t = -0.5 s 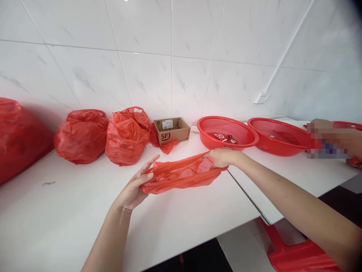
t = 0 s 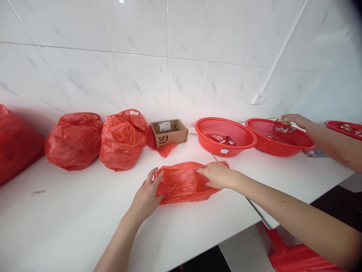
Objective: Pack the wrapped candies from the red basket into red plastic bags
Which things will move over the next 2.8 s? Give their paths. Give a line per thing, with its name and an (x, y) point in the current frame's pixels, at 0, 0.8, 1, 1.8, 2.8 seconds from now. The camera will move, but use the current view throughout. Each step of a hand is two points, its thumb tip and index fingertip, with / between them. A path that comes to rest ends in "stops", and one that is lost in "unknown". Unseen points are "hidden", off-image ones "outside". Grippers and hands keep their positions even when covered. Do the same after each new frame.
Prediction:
open red plastic bag: (186, 182) (196, 207) (195, 210) (195, 219) (186, 208)
red plastic basket: (225, 137) (219, 131) (222, 141) (224, 156) (224, 156)
red candy packet with barcode: hidden hidden hidden (220, 167) (191, 203)
bunch of small wrapped candies: (222, 140) (222, 140) (222, 140) hidden (229, 165)
left hand: (159, 194)/(164, 171) (163, 186)/(163, 170) (163, 184)/(162, 169) (160, 186)/(161, 171) (160, 196)/(161, 168)
right hand: (207, 184)/(198, 174) (223, 148)/(221, 139) (216, 156)/(214, 151) (225, 177)/(218, 165) (234, 178)/(229, 171)

